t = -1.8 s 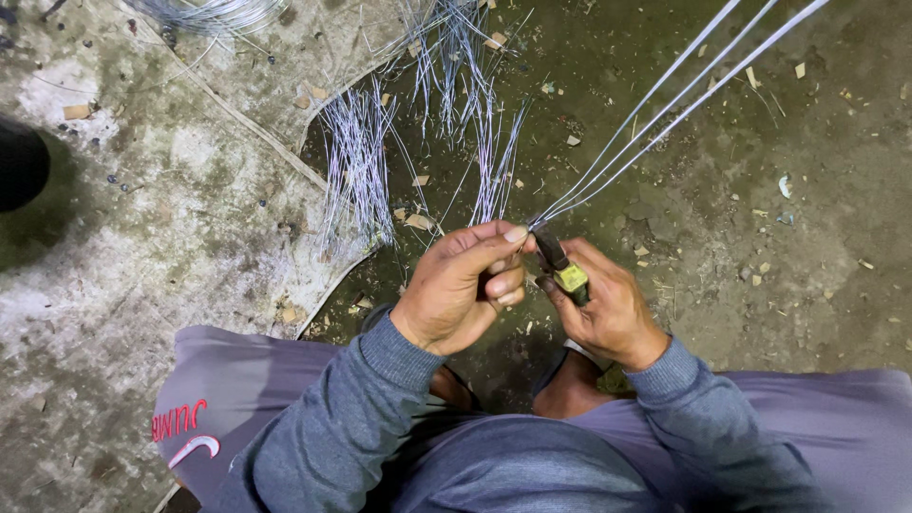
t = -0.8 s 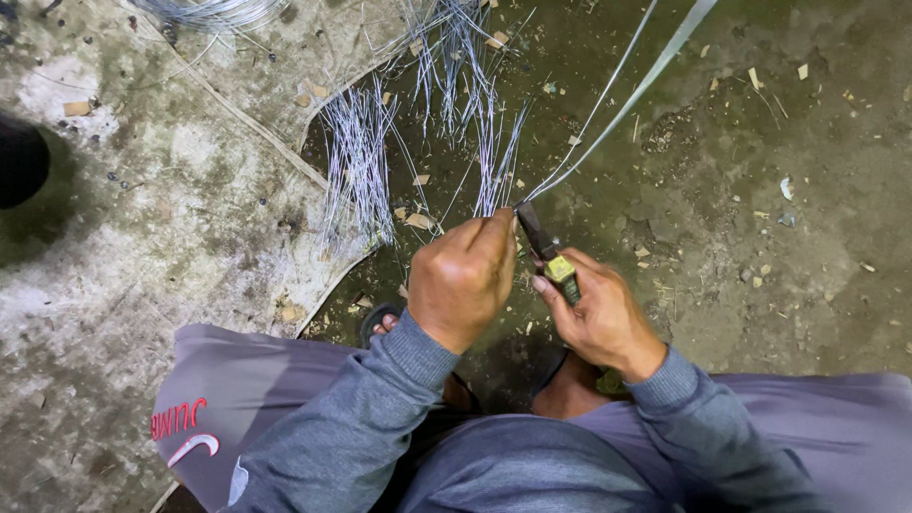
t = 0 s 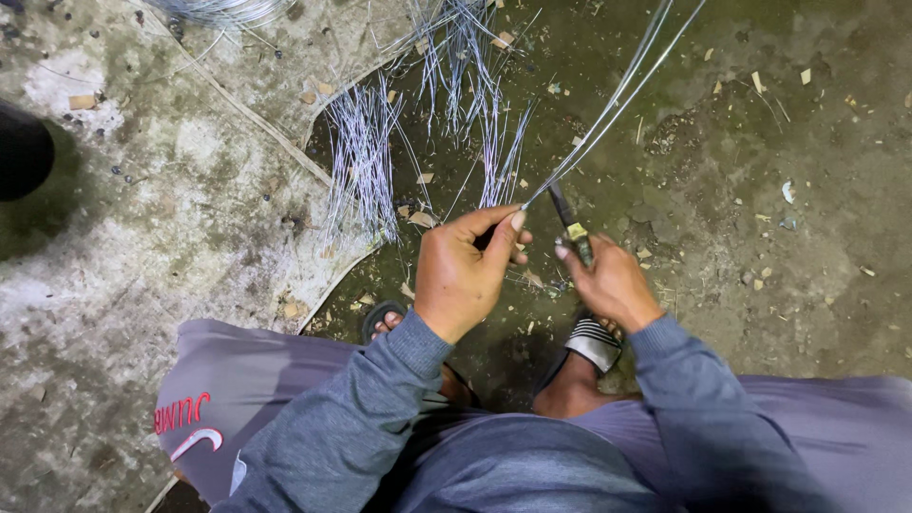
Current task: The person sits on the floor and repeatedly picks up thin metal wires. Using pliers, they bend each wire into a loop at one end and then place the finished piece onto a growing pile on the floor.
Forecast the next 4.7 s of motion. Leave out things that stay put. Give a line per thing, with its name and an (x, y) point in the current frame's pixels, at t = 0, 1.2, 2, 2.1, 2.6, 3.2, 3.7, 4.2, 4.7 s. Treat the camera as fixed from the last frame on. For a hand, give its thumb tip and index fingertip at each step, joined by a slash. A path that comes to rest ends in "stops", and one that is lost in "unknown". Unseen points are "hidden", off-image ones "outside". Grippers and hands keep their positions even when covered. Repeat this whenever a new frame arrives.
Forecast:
pliers with yellow and pink handles: (576, 232) hidden hidden hidden (600, 284) stops
looped bunch of thin wires: (591, 140) (595, 187) (550, 194) (542, 181) (480, 77) hidden hidden hidden hidden
left hand: (517, 223)/(523, 209) (538, 252)/(544, 265) (524, 273)/(495, 275) (522, 280)/(493, 285) (461, 265)/(457, 274) (402, 204)/(383, 190) (410, 201)/(395, 185) (440, 168)/(447, 158) (414, 128)/(420, 106)
right hand: (561, 254)/(574, 247) (557, 224)/(547, 224) (531, 229)/(525, 234) (521, 226)/(522, 235) (491, 88)/(502, 80) (479, 275)/(486, 252) (473, 287)/(463, 274) (431, 323)/(418, 312) (489, 207)/(476, 189)

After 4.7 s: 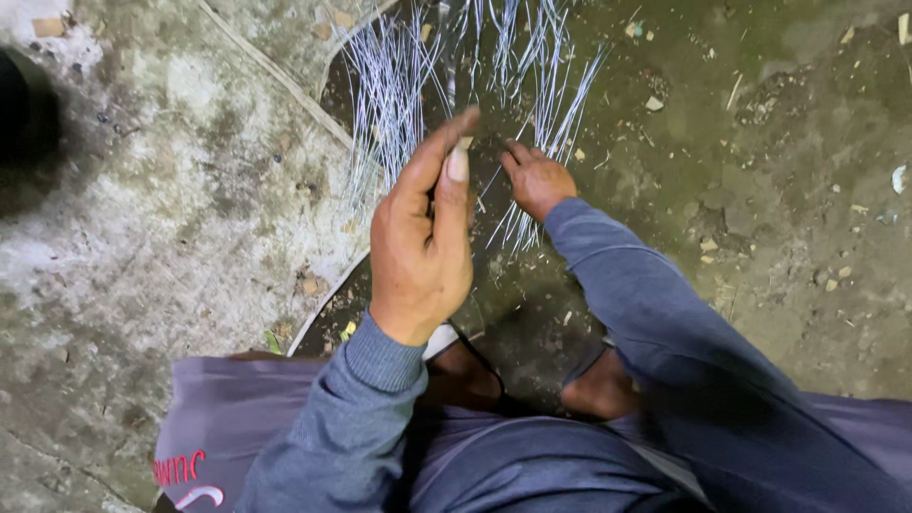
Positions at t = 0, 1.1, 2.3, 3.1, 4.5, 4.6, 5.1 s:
looped bunch of thin wires: (453, 93) (518, 153) (640, 214) (632, 238) (746, 244) (752, 246) (783, 259)
left hand: (457, 165)/(464, 118) (521, 192)/(565, 170) (626, 258)/(659, 240) (626, 257)/(652, 263) (665, 319)/(690, 317) (667, 321)/(689, 320) (679, 344)/(703, 350)
right hand: (520, 181)/(506, 156) (646, 291)/(634, 265) (651, 327)/(627, 310) (606, 305)/(596, 290) (843, 171)/outside (864, 166)/outside outside

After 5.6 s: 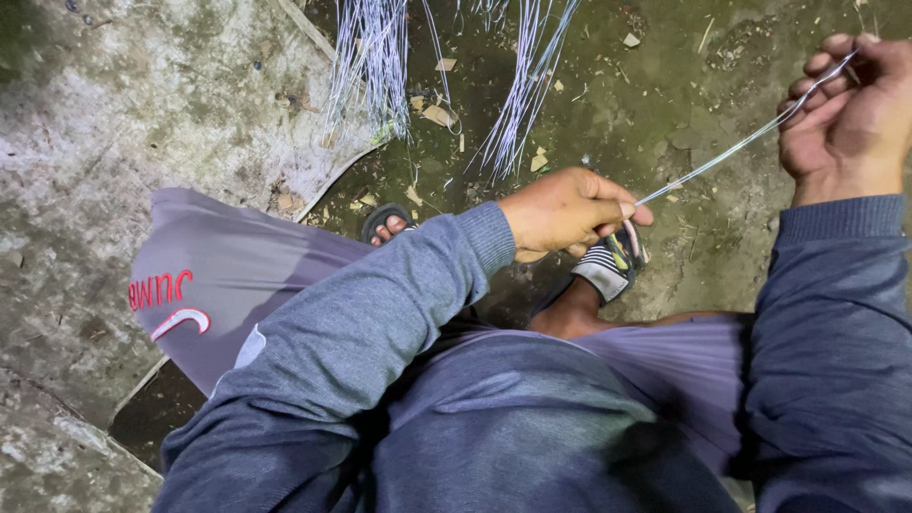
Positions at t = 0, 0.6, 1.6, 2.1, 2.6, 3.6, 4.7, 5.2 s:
looped bunch of thin wires: (720, 158) (703, 154) (693, 144) (641, 133) (637, 132) (639, 142) (636, 131) (632, 132)
left hand: (627, 215)/(651, 224) (618, 214)/(642, 219) (573, 198)/(598, 210) (635, 145)/(633, 143) (640, 139)/(637, 126) (633, 153)/(626, 147) (638, 137)/(646, 114) (620, 151)/(646, 119)
right hand: (869, 46)/(850, 60) (845, 54)/(823, 63) (851, 78)/(841, 77) (657, 127)/(650, 126) (656, 127)/(643, 126) (658, 143)/(654, 141) (703, 109)/(683, 109) (659, 123)/(646, 139)

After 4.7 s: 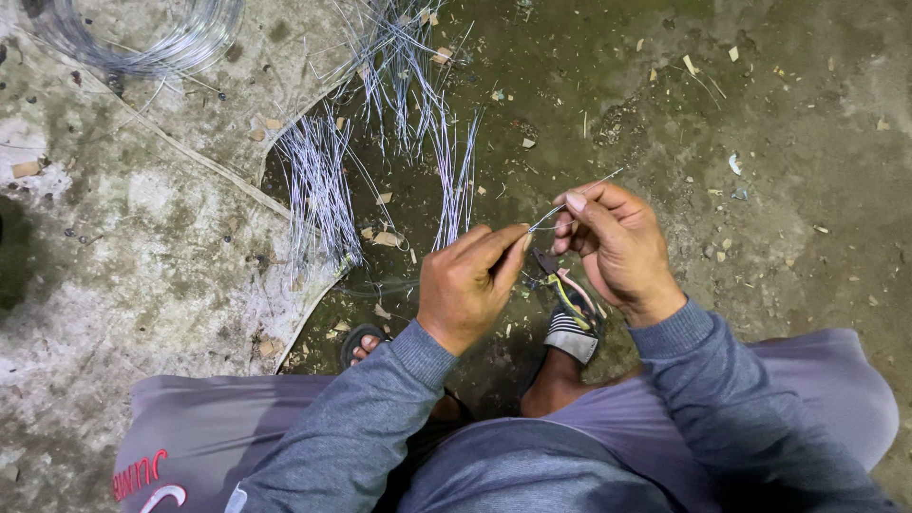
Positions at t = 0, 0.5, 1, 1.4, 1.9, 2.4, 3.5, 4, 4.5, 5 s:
looped bunch of thin wires: (527, 232) (526, 233) (529, 237) (529, 238) (521, 233) (507, 230) (521, 268) (518, 257) (525, 279) (523, 274)
left hand: (524, 242)/(523, 224) (514, 256)/(524, 228) (529, 251)/(525, 238) (523, 246)/(523, 235) (516, 243)/(517, 232) (502, 239)/(501, 225) (517, 277)/(519, 270) (512, 263)/(510, 255) (525, 286)/(523, 282) (516, 280)/(513, 274)
right hand: (579, 199)/(565, 202) (552, 216)/(547, 230) (554, 227)/(541, 216) (551, 231)/(535, 205) (596, 208)/(591, 209) (512, 272)/(516, 262) (552, 272)/(543, 260) (541, 302)/(528, 295) (535, 265)/(521, 265) (556, 279)/(545, 272)

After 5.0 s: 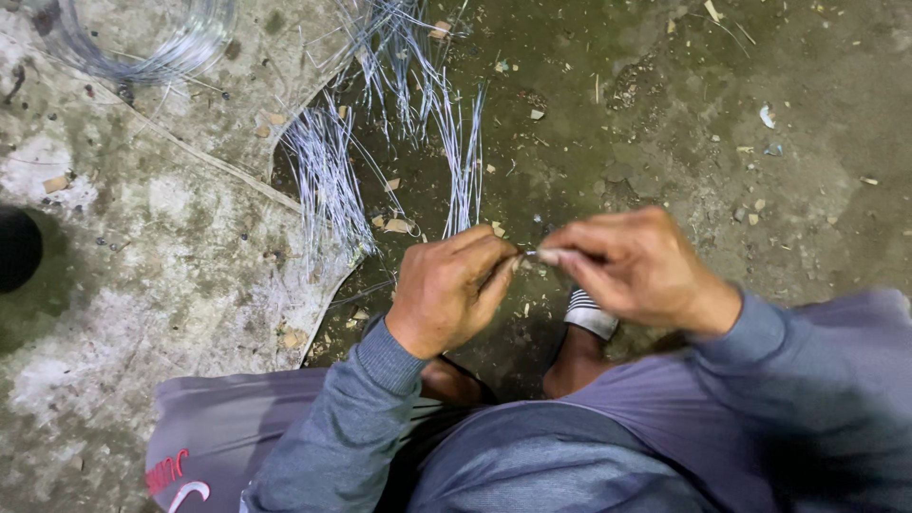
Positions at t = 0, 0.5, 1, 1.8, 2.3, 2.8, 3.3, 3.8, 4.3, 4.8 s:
pliers with yellow and pink handles: (564, 269) (564, 269) (564, 269) (564, 269) (564, 269) (564, 269) (564, 269) (542, 264) (162, 289) (174, 305)
looped bunch of thin wires: (523, 255) (510, 243) (536, 271) (507, 227) (515, 231) (537, 249) (498, 208) (431, 266) (441, 252) (460, 245)
left hand: (514, 263)/(510, 257) (503, 247)/(499, 238) (527, 282)/(528, 274) (494, 239)/(495, 229) (507, 241)/(506, 227) (532, 261)/(537, 265) (499, 217)/(506, 180) (425, 193)/(437, 158) (431, 192)/(437, 151) (461, 206)/(465, 162)
right hand: (559, 257)/(547, 250) (534, 268)/(519, 276) (562, 247)/(552, 244) (537, 252)/(523, 259) (556, 216)/(544, 226) (576, 191)/(577, 211) (561, 223)/(591, 202) (584, 269)/(607, 242) (578, 190)/(570, 159) (563, 204)/(560, 163)

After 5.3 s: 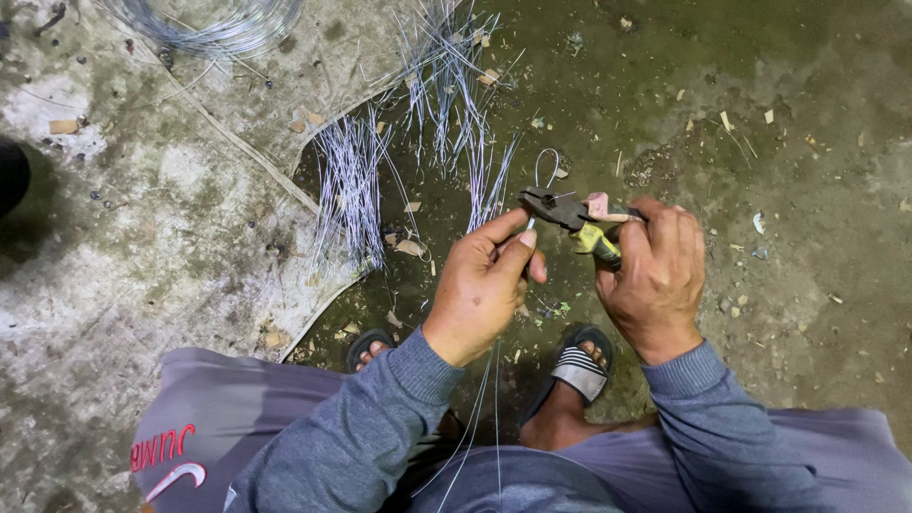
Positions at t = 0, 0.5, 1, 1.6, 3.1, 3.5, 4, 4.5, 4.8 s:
pliers with yellow and pink handles: (591, 225) (598, 231) (642, 220) (722, 206) (792, 207) (727, 220) (720, 243) (608, 269) (599, 266)
looped bunch of thin wires: (519, 264) (520, 264) (502, 226) (559, 249) (607, 178) (583, 176) (591, 153) (599, 157) (602, 162)
left hand: (531, 239)/(537, 210) (533, 238)/(536, 211) (499, 193)/(506, 186) (551, 260)/(557, 238) (541, 261)/(539, 247) (525, 259)/(525, 244) (510, 235)/(508, 220) (504, 235)/(502, 216) (503, 242)/(503, 222)
right hand: (611, 253)/(622, 232) (610, 250)/(620, 235) (590, 234)/(579, 242) (574, 239)/(590, 262) (569, 250)/(583, 257) (544, 266)/(575, 290) (566, 282)/(558, 258) (545, 313)/(534, 293) (541, 315)/(537, 292)

